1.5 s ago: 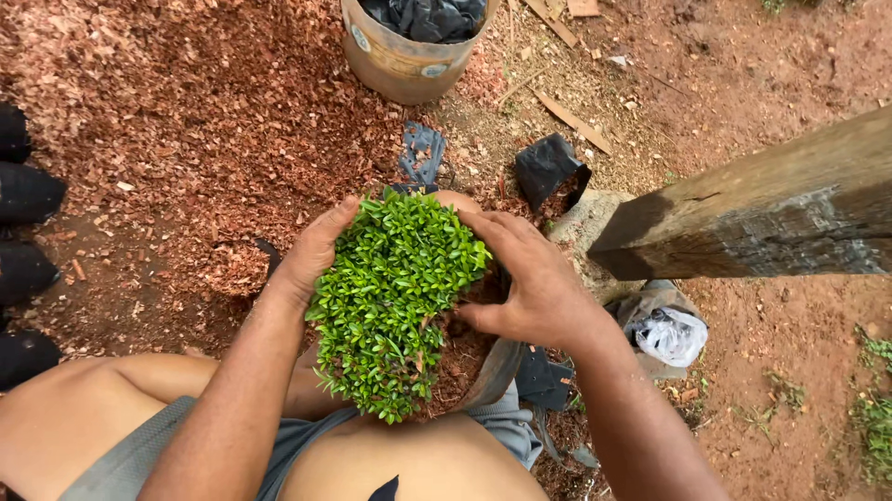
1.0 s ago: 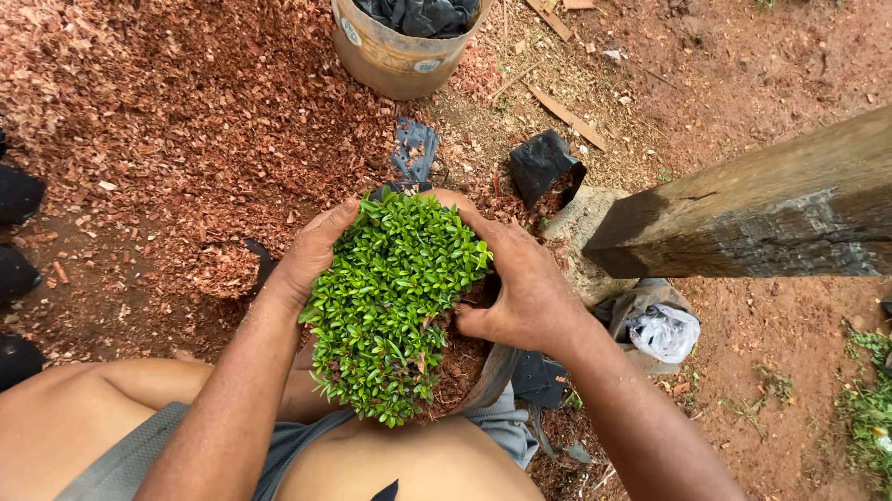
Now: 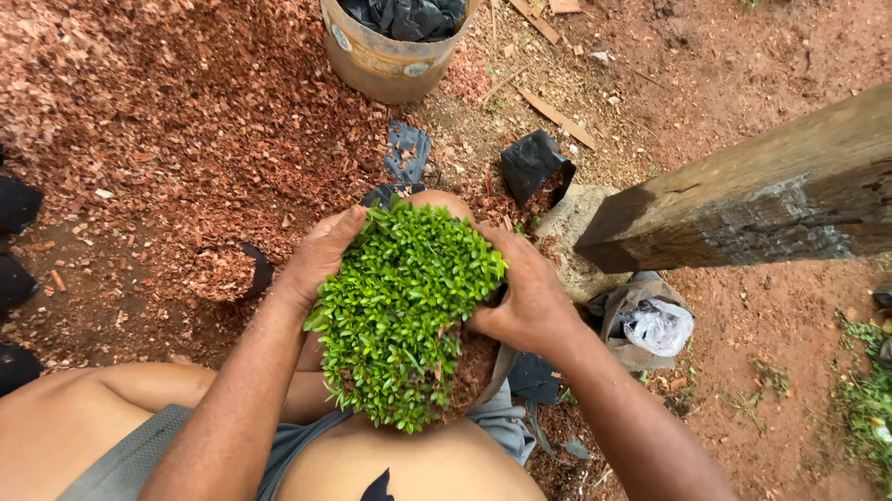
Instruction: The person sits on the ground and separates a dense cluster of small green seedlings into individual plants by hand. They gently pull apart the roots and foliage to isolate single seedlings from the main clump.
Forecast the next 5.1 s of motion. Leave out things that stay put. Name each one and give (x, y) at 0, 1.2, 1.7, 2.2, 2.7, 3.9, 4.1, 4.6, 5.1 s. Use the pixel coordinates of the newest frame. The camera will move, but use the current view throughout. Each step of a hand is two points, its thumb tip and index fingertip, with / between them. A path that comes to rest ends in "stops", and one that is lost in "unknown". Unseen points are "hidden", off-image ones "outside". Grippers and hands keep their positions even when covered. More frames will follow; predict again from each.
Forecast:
plastic grow bag of dense seedlings: (413, 316) (413, 316) (416, 317) (418, 317) (422, 313) (430, 327) (435, 328) (430, 333) (417, 323)
seedling clump with roots and soil: hidden (504, 249) (503, 254) (511, 250) (503, 253) (512, 239) (516, 234) (508, 236) (573, 245)
left hand: (361, 214)/(386, 211) (373, 222)/(386, 223) (388, 229)/(397, 226) (390, 229)/(400, 227) (351, 193)/(406, 214) (431, 217)/(449, 217) (433, 216)/(449, 215) (436, 222)/(448, 226) (372, 153)/(437, 228)
right hand: (478, 307)/(477, 217) (479, 286)/(480, 220) (488, 303)/(480, 201) (483, 290)/(483, 207) (499, 298)/(511, 192) (504, 263)/(482, 214) (513, 264)/(487, 214) (496, 245)/(475, 220) (579, 230)/(585, 194)

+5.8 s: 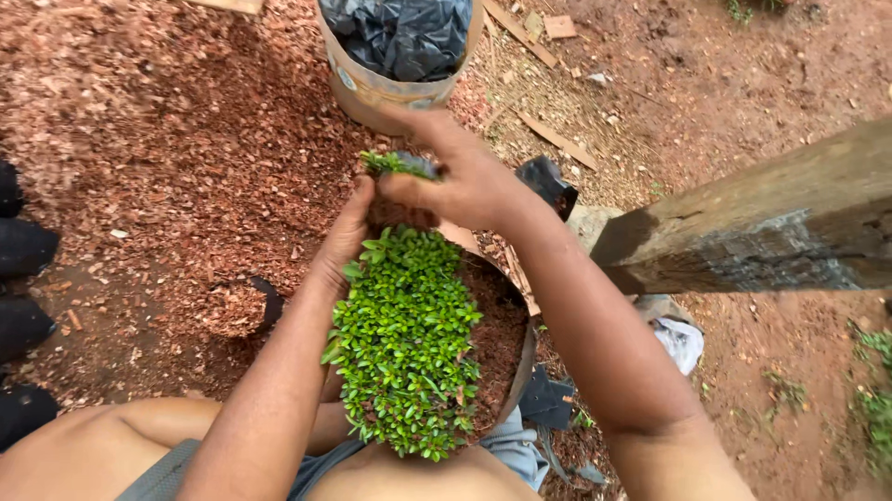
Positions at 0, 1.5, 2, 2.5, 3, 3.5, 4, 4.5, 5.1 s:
plastic grow bag of dense seedlings: (425, 345) (614, 396) (609, 365) (612, 357) stops
seedling clump with roots and soil: (400, 185) (450, 276) (406, 333) (395, 365) (294, 389) (294, 392) (301, 398) (313, 394) (309, 397)
left hand: (372, 177)/(414, 176) (420, 263)/(465, 250) (376, 328)/(408, 317) (371, 363)/(389, 352) (298, 421)/(271, 372) (330, 424)/(282, 363) (327, 435)/(276, 368) (336, 430)/(289, 359) (344, 419)/(300, 356)
right hand: (381, 185)/(369, 107) (664, 428)/(655, 396) (661, 378)/(656, 382) (633, 401)/(633, 373) (329, 418)/(340, 370) (324, 420)/(331, 373) (340, 406)/(336, 366) (340, 402)/(343, 380) (337, 400)/(344, 386)

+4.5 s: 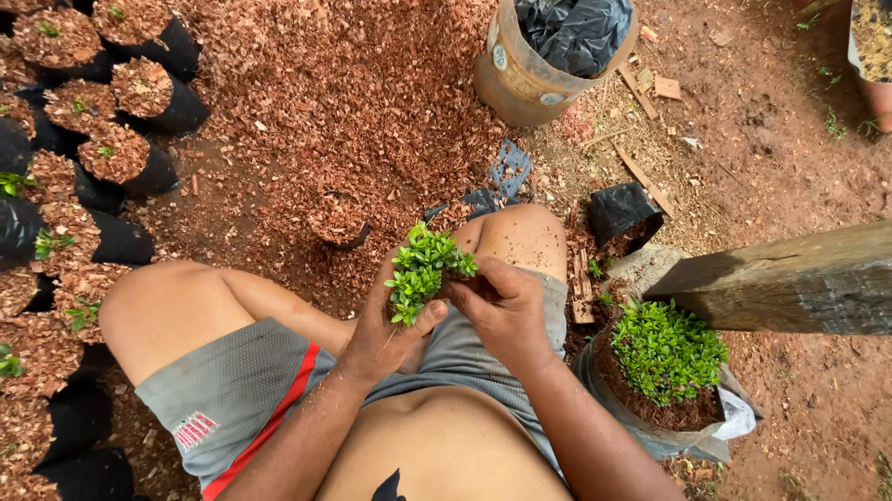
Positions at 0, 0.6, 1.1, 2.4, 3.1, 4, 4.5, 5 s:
seedling clump with roots and soil: (428, 271) (425, 272) (414, 260) (387, 252) (414, 260) (425, 279) (409, 279) (411, 253)
small green seedling: hidden (463, 277) (462, 270) (606, 264) stops
tiny pale green seedling: hidden hidden hidden hidden hidden (470, 277) (483, 261) (613, 143)
left hand: (440, 306)/(414, 239) (447, 302)/(423, 239) (442, 283)/(418, 240) (393, 266)/(410, 251) (424, 288)/(431, 260) (409, 300)/(455, 250) (386, 291)/(430, 264) (410, 270)/(434, 257)
right hand: (448, 286)/(457, 268) (449, 281)/(458, 272) (444, 272)/(454, 265) (630, 270)/(629, 276) (470, 282)/(470, 243) (467, 273)/(461, 263) (489, 259)/(489, 253) (513, 277)/(498, 251)

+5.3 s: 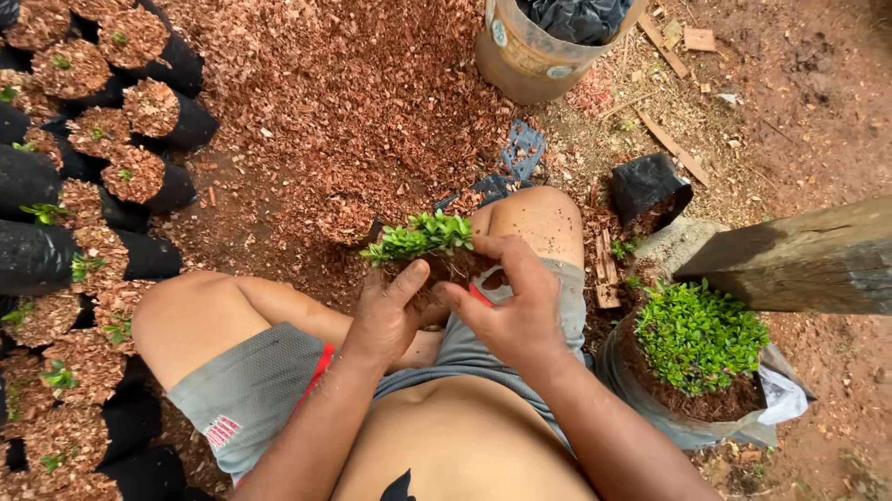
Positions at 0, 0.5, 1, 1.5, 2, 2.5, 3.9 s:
seedling clump with roots and soil: (422, 248) (441, 261) (453, 257) (436, 250) (397, 248) (409, 247) (408, 244)
left hand: (429, 258)/(422, 233) (447, 298)/(424, 234) (452, 292)/(435, 235) (433, 270)/(424, 241) (412, 254)/(418, 235) (462, 273)/(447, 252) (462, 253)/(448, 253)
right hand: (439, 289)/(475, 242) (453, 277)/(475, 248) (475, 265)/(482, 239) (472, 261)/(476, 244) (508, 283)/(516, 252) (473, 289)/(477, 259) (457, 277)/(463, 273)

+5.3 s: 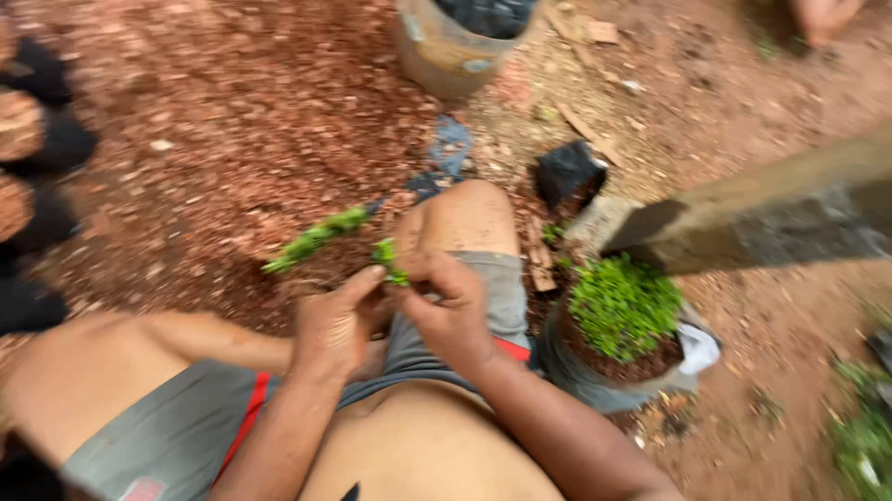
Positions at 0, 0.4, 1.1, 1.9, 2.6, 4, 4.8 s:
small green seedling: (399, 277) (414, 274) (553, 223) (538, 256) (538, 256) (538, 256) hidden
small green seedling: hidden hidden hidden hidden (402, 267) (407, 274) (548, 233)
small green seedling: hidden hidden hidden hidden (391, 258) (371, 255) (370, 256)
left hand: (385, 258)/(373, 254) (375, 252)/(364, 247) (365, 243)/(350, 246) (372, 254)/(346, 235) (388, 262)/(366, 240) (381, 253)/(358, 235) (380, 260)/(365, 254)
right hand: (382, 284)/(392, 276) (395, 280)/(406, 272) (551, 228)/(561, 230) (379, 281)/(402, 252) (391, 282)/(405, 250) (395, 276)/(403, 265) (553, 247)/(561, 239)

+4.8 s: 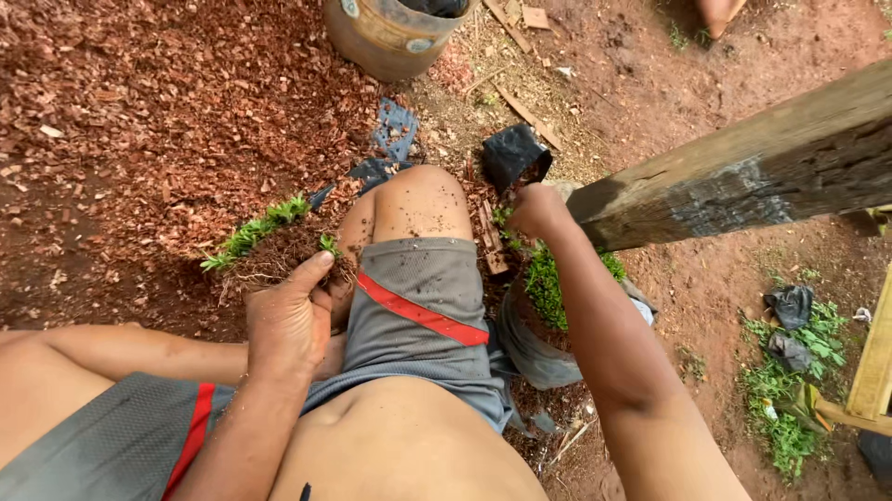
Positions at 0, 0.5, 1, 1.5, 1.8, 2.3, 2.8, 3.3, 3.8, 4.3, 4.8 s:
seedling clump with roots and soil: (265, 244) (279, 241) (298, 241) (271, 248) (295, 251) (302, 257) (327, 280) (327, 284) (329, 272) (307, 264) (267, 264)
small green seedling: (329, 246) (346, 247) (362, 247) (486, 190) (518, 218) (505, 236) (505, 236) (505, 236) (505, 236) (505, 236) hidden
small green seedling: hidden hidden hidden hidden hidden hidden hidden hidden (380, 253) (378, 249) (459, 213)
left hand: (339, 251)/(321, 245) (356, 239)/(338, 237) (367, 245)/(331, 232) (343, 258)/(324, 244) (322, 250)/(326, 251) (324, 264)/(323, 241) (353, 302)/(330, 249) (352, 294)/(332, 247) (352, 278)/(328, 239) (342, 262)/(313, 235) (291, 262)/(306, 248)
right hand: (508, 231)/(515, 223) (458, 207)/(454, 200) (363, 270)/(368, 253) (481, 219)/(485, 203) (525, 228)/(540, 221) (408, 272)/(406, 255) (364, 287)/(366, 254) (360, 274)/(372, 258) (370, 259)/(380, 259) (367, 259)/(376, 261) (451, 221)/(460, 214)

